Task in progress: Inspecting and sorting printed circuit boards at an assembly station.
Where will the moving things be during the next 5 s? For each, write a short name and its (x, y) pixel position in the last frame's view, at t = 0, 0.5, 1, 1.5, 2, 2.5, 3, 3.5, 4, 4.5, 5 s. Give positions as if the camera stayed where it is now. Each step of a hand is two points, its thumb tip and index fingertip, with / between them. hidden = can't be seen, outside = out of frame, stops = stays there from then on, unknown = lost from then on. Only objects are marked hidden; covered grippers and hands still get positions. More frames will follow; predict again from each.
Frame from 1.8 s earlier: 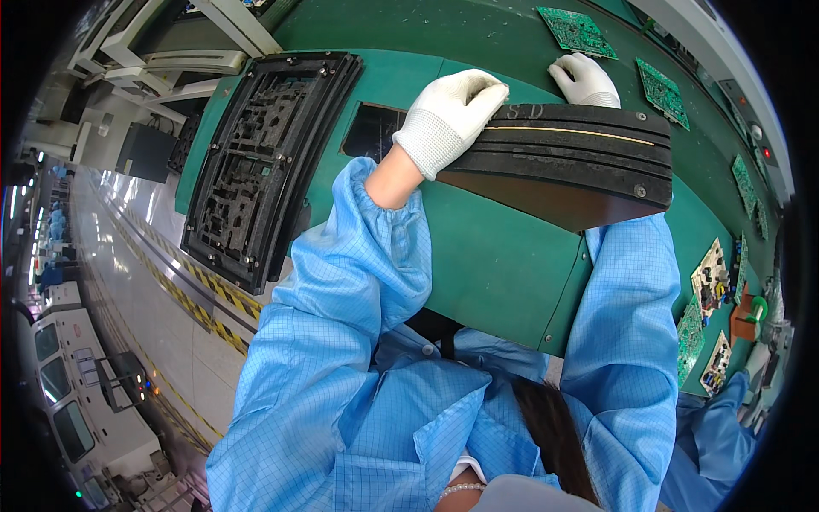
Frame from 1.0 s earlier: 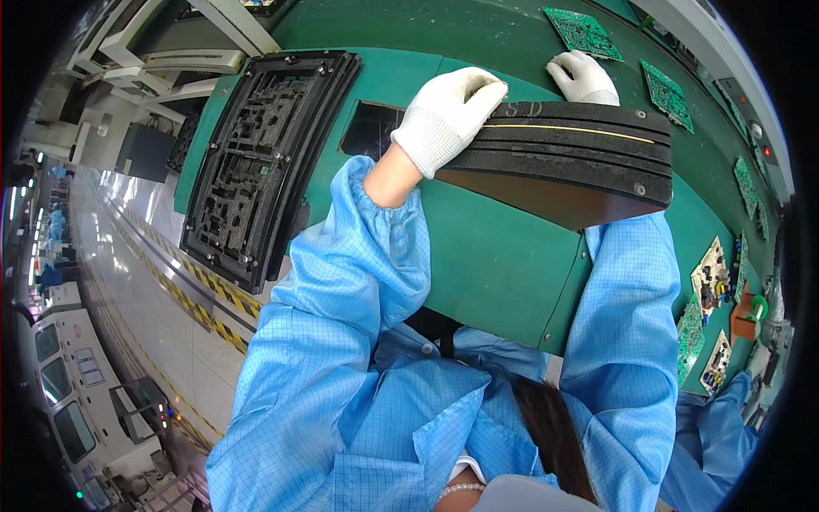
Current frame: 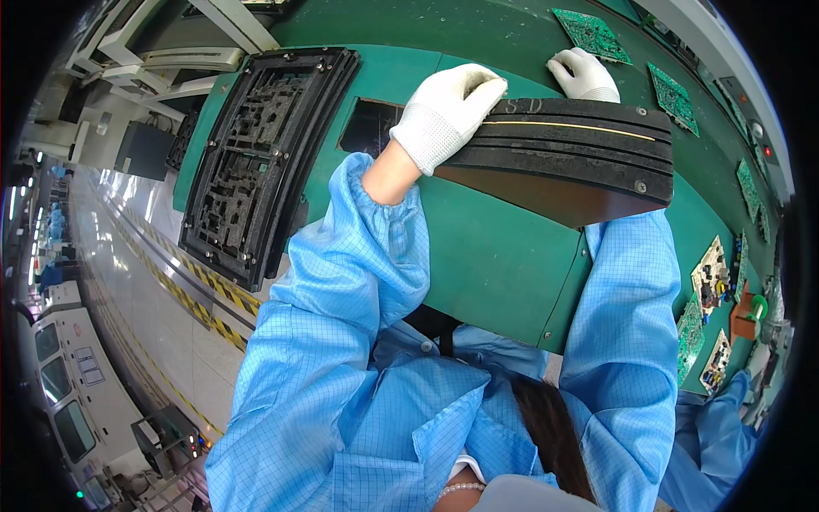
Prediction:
left hand: (501, 87)/(495, 86) (501, 87)/(495, 85) (501, 88)/(495, 86) (500, 87)/(495, 86) (501, 87)/(496, 84) (504, 88)/(496, 86) (500, 87)/(495, 85) (504, 88)/(496, 86) (484, 87)/(490, 88) (480, 87)/(486, 87) (461, 79)/(468, 81)
right hand: (549, 62)/(556, 62) (549, 62)/(555, 60) (549, 62)/(554, 61) (549, 63)/(553, 60) (549, 63)/(553, 60) (549, 63)/(553, 60) (549, 63)/(553, 60) (549, 64)/(555, 61) (533, 72)/(538, 75) (510, 83)/(520, 83) (502, 76)/(511, 72)

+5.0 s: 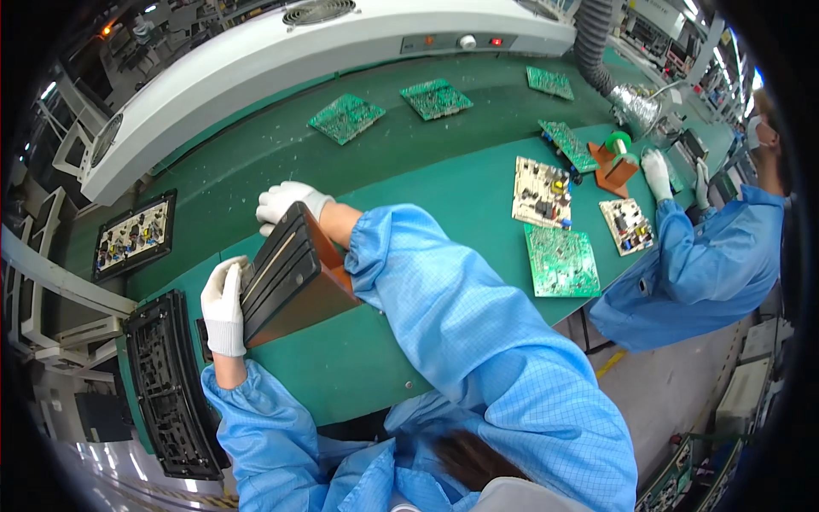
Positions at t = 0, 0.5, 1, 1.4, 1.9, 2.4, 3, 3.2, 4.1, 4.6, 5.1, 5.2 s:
black circuit board carrier tray: (134, 236) (134, 236) (134, 236) (134, 236) (134, 236) (152, 218) (142, 257) (148, 335) (153, 379) (158, 397) stops
green and cream circuit board: (119, 243) (119, 243) (119, 243) (119, 243) (119, 243) (132, 228) (122, 278) (129, 355) (151, 417) (165, 435) stops
green and cream circuit board with diamond-shaped chip: (151, 228) (151, 228) (151, 228) (151, 228) (151, 228) (172, 203) (151, 237) (162, 313) (145, 339) (145, 355) stops
left hand: (233, 267)/(241, 261) (239, 262)/(247, 257) (239, 261)/(246, 256) (230, 263)/(238, 257) (171, 219)/(180, 227) (189, 220)/(176, 216) (124, 278)/(131, 269) (108, 381)/(107, 369) (124, 454)/(125, 443) (148, 474)/(149, 463) stops
right hand: (265, 231)/(271, 221) (270, 226)/(276, 212) (266, 228)/(273, 216) (264, 227)/(273, 224) (268, 214)/(277, 210) (264, 215)/(276, 212) (275, 222)/(277, 208) (293, 213)/(276, 205) (287, 224)/(268, 204) (286, 222)/(268, 205) (291, 223)/(274, 208) (293, 223)/(275, 208)

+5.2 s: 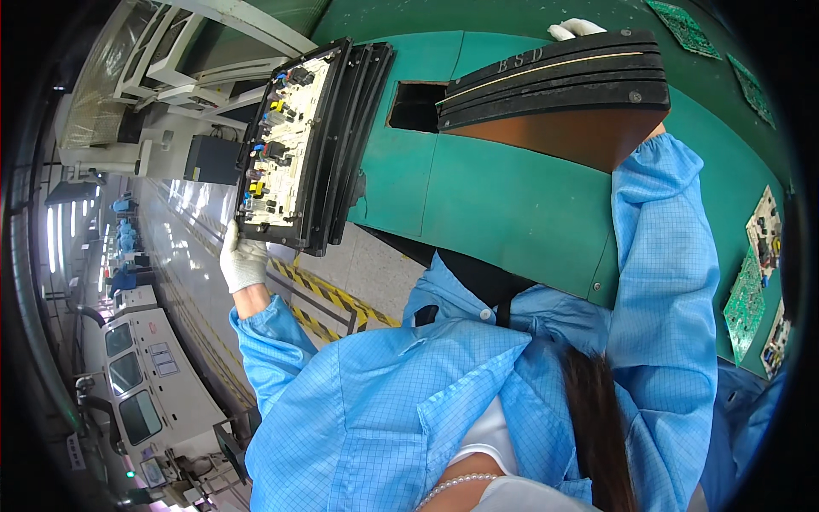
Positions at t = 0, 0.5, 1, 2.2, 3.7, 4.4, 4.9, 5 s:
black circuit board carrier tray: (292, 143) (292, 145) (294, 146) (289, 156) (308, 134) stops
green and cream circuit board with diamond-shaped chip: (302, 100) (302, 101) (303, 101) (291, 125) (311, 88) stops
left hand: (230, 222)/(239, 210) (232, 221)/(243, 211) (237, 209)/(248, 197) (319, 227)/(294, 214) (253, 188)/(247, 176) (271, 123)/(265, 116) (275, 106)/(269, 105) (311, 120)/(304, 111)
right hand: (576, 51)/(564, 25) (585, 57)/(573, 34) (625, 48)/(628, 37) (634, 59)/(609, 42) outside (537, 384)/(486, 341) (529, 357)/(493, 282) (528, 398)/(486, 340)

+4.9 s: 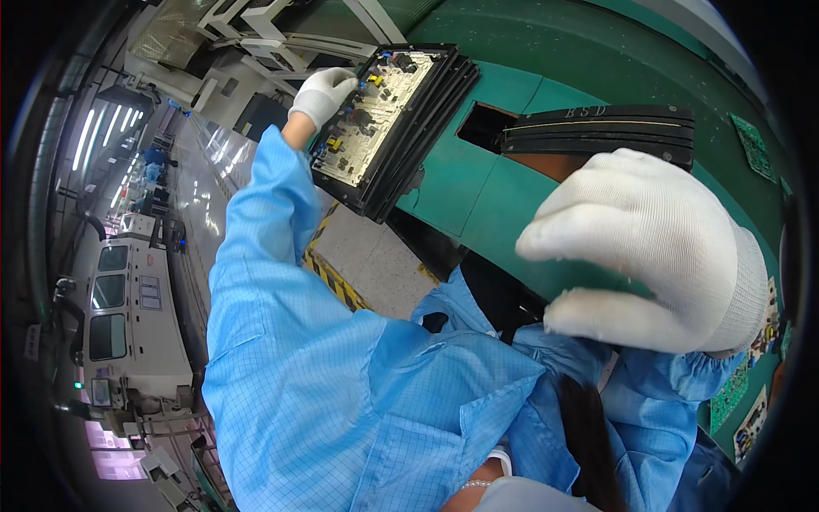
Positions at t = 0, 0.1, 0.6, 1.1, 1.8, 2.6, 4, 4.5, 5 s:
green and cream circuit board: (353, 148) (353, 148) (353, 148) (353, 148) (353, 148) (353, 148) (362, 146) (353, 111) (676, 182)
green and cream circuit board with diamond-shaped chip: (397, 82) (397, 82) (397, 82) (397, 82) (397, 82) (397, 82) (398, 82) (368, 36) (559, 51)
left hand: (361, 85)/(353, 83) (393, 107)/(386, 99) (438, 74)/(418, 53) (397, 26)/(387, 26) (385, 50)/(379, 41) (401, 47)/(394, 40) (375, 93)/(357, 88) (349, 54)/(331, 54) (451, 45)/(456, 11)
right hand: (558, 324)/(545, 251) (549, 365)/(528, 299) (534, 353)/(521, 293) (558, 317)/(539, 254) (556, 304)/(537, 243) (556, 290)/(538, 233) (611, 281)/(592, 201) (630, 257)/(623, 175) (639, 176)/(654, 112)

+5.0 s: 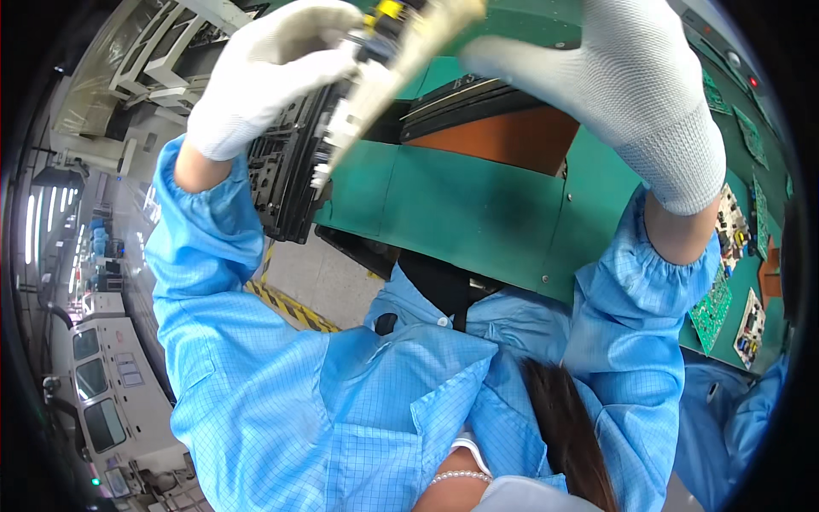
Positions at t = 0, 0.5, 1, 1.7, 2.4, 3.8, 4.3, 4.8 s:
green and cream circuit board: (358, 109) (419, 78) (423, 78) (439, 90) (369, 124) (183, 83) (264, 16) (384, 69)
green and cream circuit board with diamond-shaped chip: (422, 26) (488, 28) (508, 46) (495, 53) (389, 38) (287, 123) (413, 65) (488, 25)
left hand: (309, 56)/(314, 20) (384, 25)/(422, 28) (427, 55)/(424, 41) (426, 76)/(423, 61) (344, 130)/(337, 106) (171, 128)/(173, 114) (261, 85)/(302, 56) (394, 170)/(401, 156)
right hand: (507, 120)/(506, 46) (494, 47)/(539, 20) (576, 4)/outside outside outside (380, 33)/(408, 11) (362, 30)/outside (453, 15)/outside

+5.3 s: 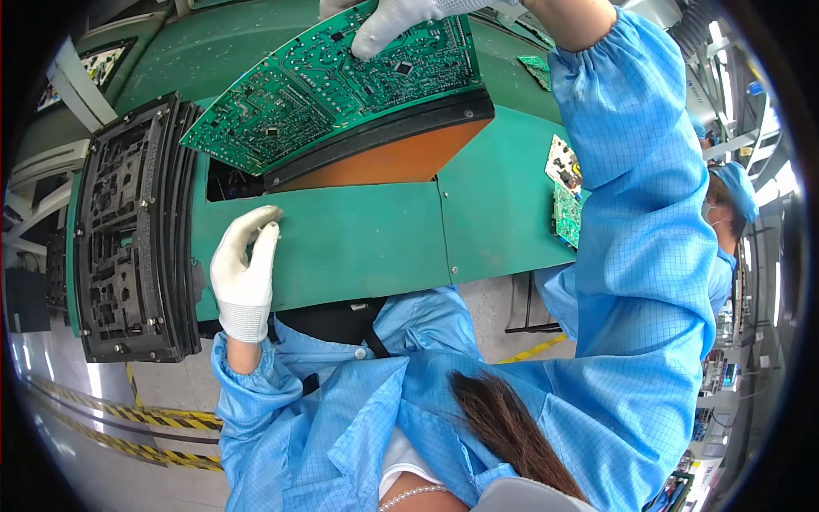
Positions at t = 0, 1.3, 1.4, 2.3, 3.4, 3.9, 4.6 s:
green and cream circuit board: (258, 119) (572, 277) (601, 275) (467, 52) (521, 51) stops
green and cream circuit board with diamond-shaped chip: (397, 61) (419, 232) (457, 228) (459, 240) (493, 67) (393, 41) (393, 41)
left hand: (271, 230)/(271, 214) (408, 227)/(385, 174) (454, 222)/(429, 192) (448, 221)/(437, 205) (445, 207)/(446, 196) (441, 206)/(446, 198) (429, 201)/(436, 194)
right hand: (374, 59)/(359, 33) (554, 237)/(553, 201) (563, 233)/(565, 198) (484, 46)/(502, 53) (526, 72)/(519, 82) (432, 38)/(434, 43) (616, 311)/(582, 302)

